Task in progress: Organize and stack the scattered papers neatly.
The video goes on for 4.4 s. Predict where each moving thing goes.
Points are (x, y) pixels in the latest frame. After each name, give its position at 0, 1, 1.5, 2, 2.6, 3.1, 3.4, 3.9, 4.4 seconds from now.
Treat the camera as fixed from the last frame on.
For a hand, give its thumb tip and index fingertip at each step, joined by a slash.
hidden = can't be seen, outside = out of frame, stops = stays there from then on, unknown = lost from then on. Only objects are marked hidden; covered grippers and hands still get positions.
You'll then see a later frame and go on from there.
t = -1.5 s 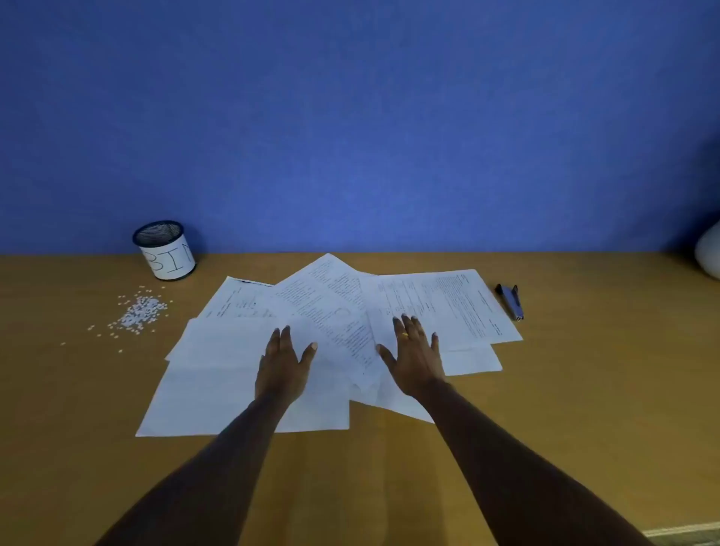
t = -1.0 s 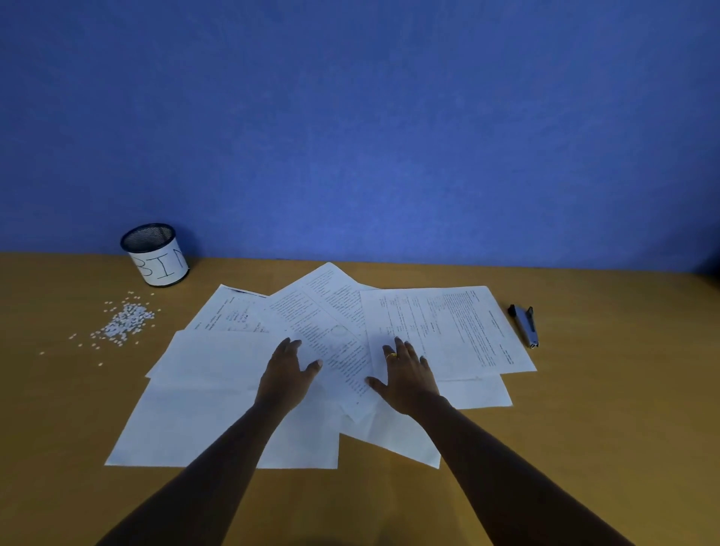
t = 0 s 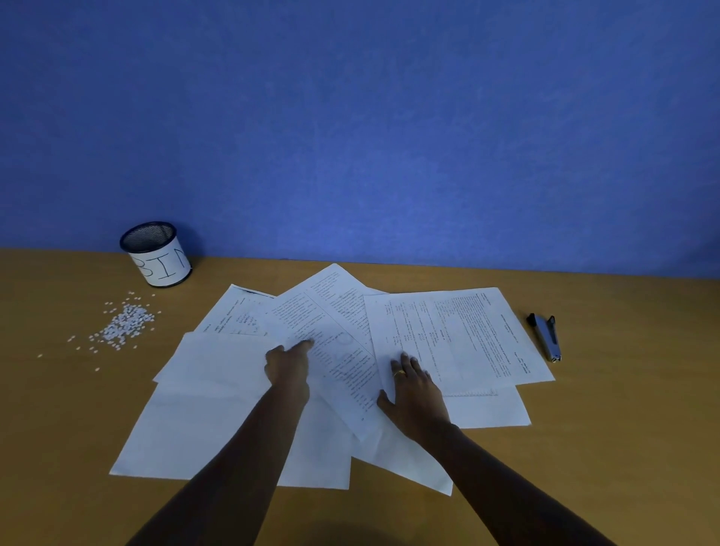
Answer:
printed exam sheet: (457, 340) (362, 347) (353, 324) (370, 328) (387, 334) (399, 340) (402, 338) (398, 342) (394, 346)
printed question sheet with diagram: (338, 338) (292, 320) (332, 408) (377, 441) (381, 433) (395, 434) (397, 431) (393, 434) (392, 438)
sheet with blank back and black-lined table: (236, 414) (236, 414) (236, 414) (236, 414) (231, 416) (261, 403) (268, 397) (272, 386) (293, 373)
printed form with black block: (238, 314) (238, 314) (238, 314) (238, 314) (238, 314) (291, 308) (305, 300) (301, 294) (287, 281)
left hand: (314, 341)/(298, 344) (303, 340)/(310, 346) (318, 365)/(319, 352) (330, 366)/(329, 359) (300, 372)/(270, 352) (303, 397)/(290, 347) (277, 381)/(291, 345) (260, 367)/(184, 362) (286, 353)/(233, 341)
right hand: (374, 387)/(392, 352) (411, 408)/(380, 394) (423, 357)/(423, 337) (414, 363)/(409, 353) (425, 365)/(422, 353) (436, 371)/(432, 360) (437, 370)/(433, 359) (431, 372)/(425, 362) (426, 372)/(424, 363)

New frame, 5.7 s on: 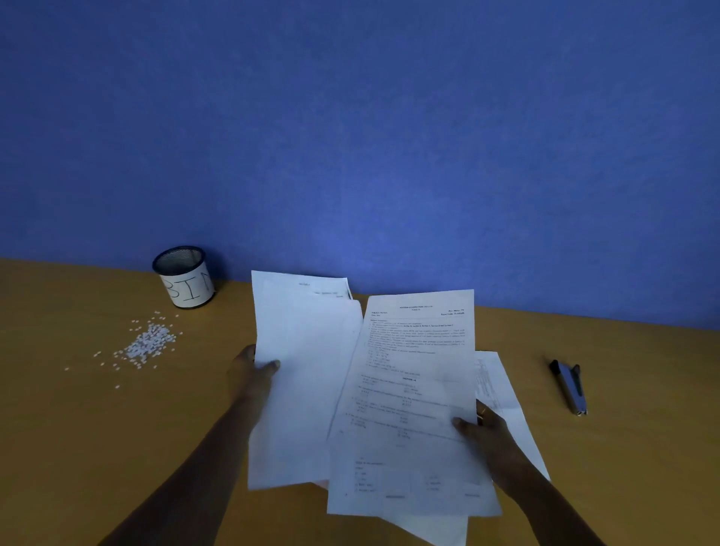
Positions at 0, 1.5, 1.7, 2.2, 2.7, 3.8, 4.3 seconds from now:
printed exam sheet: (413, 382) (450, 326) (447, 321) (442, 323) (436, 304) hidden hidden
sheet with blank back and black-lined table: (306, 388) (372, 385) (373, 390) (375, 387) (381, 396) (389, 385) (395, 398)
printed form with black block: (306, 287) hidden hidden hidden hidden (333, 499) (325, 481)
left hand: (279, 364)/(265, 354) (317, 360)/(318, 356) (318, 365)/(319, 356) (320, 371)/(313, 345) (318, 361)/(327, 351) (320, 357)/(325, 353) (313, 360)/(318, 358)
right hand: (451, 419)/(446, 404) (447, 405)/(434, 386) (446, 411)/(433, 391) (444, 384)/(442, 375) (450, 388)/(453, 378) (474, 369)/(466, 374) (467, 382)/(468, 379)

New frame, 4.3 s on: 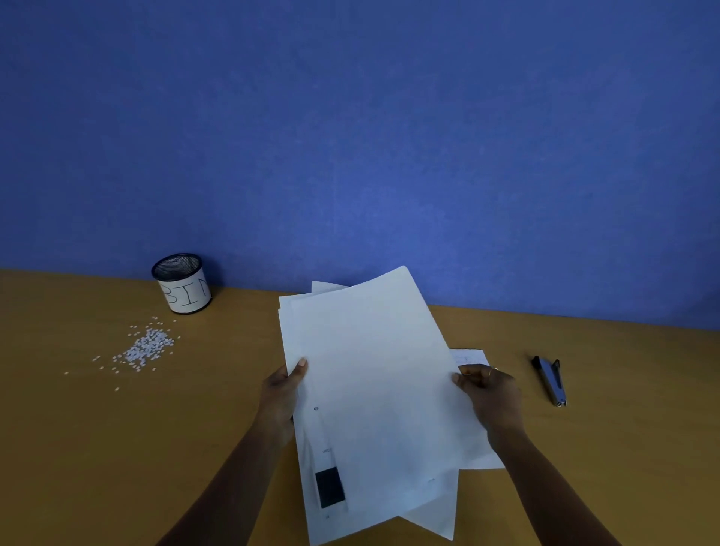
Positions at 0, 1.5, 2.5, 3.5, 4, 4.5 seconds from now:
sheet with blank back and black-lined table: (385, 388) (369, 401) (380, 383) (295, 399) (303, 409) (304, 407)
printed form with black block: (321, 467) (319, 479) (305, 454) (226, 486) (236, 498) (244, 498)
sheets with printed table: (481, 453) (481, 453) (481, 453) (429, 406) stops
left hand: (308, 357)/(312, 356) (322, 377)/(320, 357) (346, 345)/(344, 323) (255, 393)/(251, 369) (260, 403)/(259, 378) (264, 401)/(260, 378)
right hand: (452, 375)/(454, 372) (327, 406)/(330, 414) (423, 378)/(408, 374) (424, 421)/(455, 401) (421, 428)/(454, 394) (431, 428)/(473, 403)

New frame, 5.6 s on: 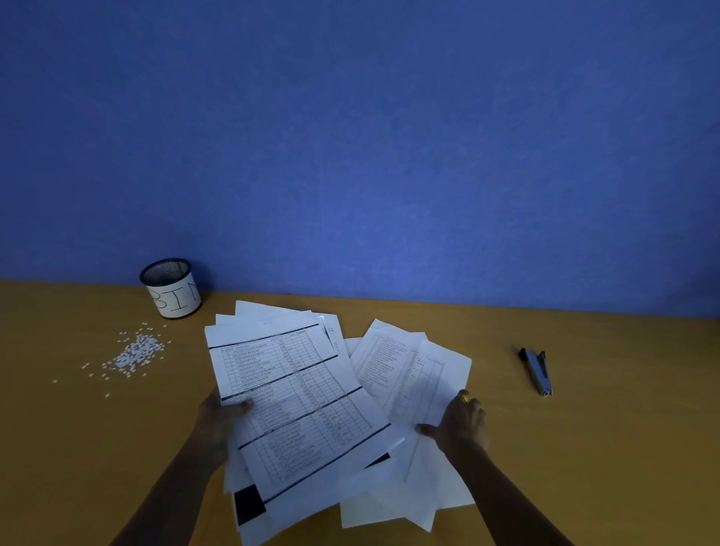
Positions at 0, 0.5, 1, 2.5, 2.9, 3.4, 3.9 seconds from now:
sheet with blank back and black-lined table: (298, 405) (302, 408) (301, 403) (271, 314) (269, 314) hidden hidden
printed form with black block: (248, 495) (252, 498) (254, 494) (286, 479) (283, 486) hidden hidden
sheets with printed table: (407, 411) (414, 407) (420, 370) (368, 360) (357, 369) (355, 375) (366, 333)
left hand: (257, 401)/(249, 380) (260, 403)/(249, 382) (261, 399)/(250, 379) (294, 350)/(300, 336) (281, 333)/(308, 341) (320, 366)/(324, 347) (329, 346)/(326, 318)
right hand: (413, 426)/(461, 394) (420, 432)/(466, 406) (451, 377)/(464, 371) (431, 349)/(429, 347) (417, 357)/(420, 347) (404, 367)/(401, 346) (409, 343)/(415, 320)

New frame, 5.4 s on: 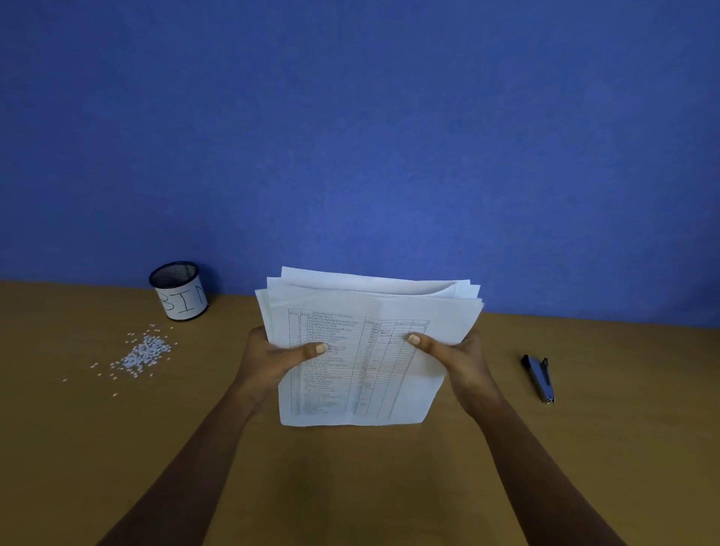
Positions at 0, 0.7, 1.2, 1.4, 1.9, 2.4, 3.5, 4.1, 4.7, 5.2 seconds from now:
sheets with printed table: (362, 355) (362, 357) (361, 357) (361, 357) (361, 355) (362, 355) (364, 355) (336, 338) (369, 391) (369, 431)
left hand: (324, 347)/(318, 323) (324, 345)/(321, 319) (324, 338)/(321, 316) (324, 337)/(321, 314) (325, 337)/(320, 313) (325, 336)/(321, 315) (324, 339)/(326, 321) (298, 326)/(295, 319) (268, 347)/(282, 352) (298, 422)/(299, 413)
right hand: (412, 342)/(414, 320) (419, 324)/(420, 310) (422, 304)/(467, 250) (420, 303)/(433, 281) (436, 299)/(467, 297) (440, 302)/(459, 298) (406, 378)/(405, 361) (409, 395)/(400, 377) (427, 401)/(420, 386) (437, 424)/(431, 413)

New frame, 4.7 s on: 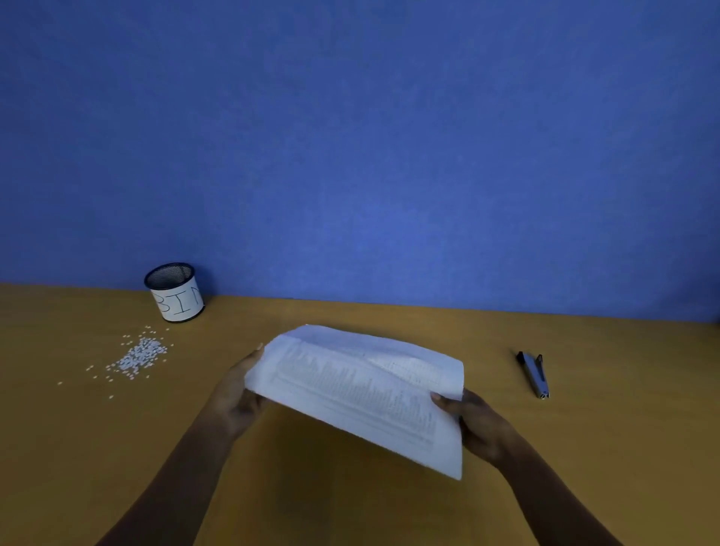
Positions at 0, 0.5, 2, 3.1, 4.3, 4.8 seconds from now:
sheets with printed table: (366, 388) (366, 429) (371, 373) (369, 413) (369, 371) (340, 362)
left hand: (265, 347)/(279, 351) (296, 421)/(297, 412) (306, 369)/(302, 350) (312, 396)/(312, 367) (305, 377)/(308, 372) (319, 380)/(305, 381)
right hand: (424, 398)/(416, 384) (434, 421)/(428, 410) (425, 379)/(434, 362) (429, 391)/(424, 381) (440, 376)/(433, 378) (377, 407)/(372, 420)

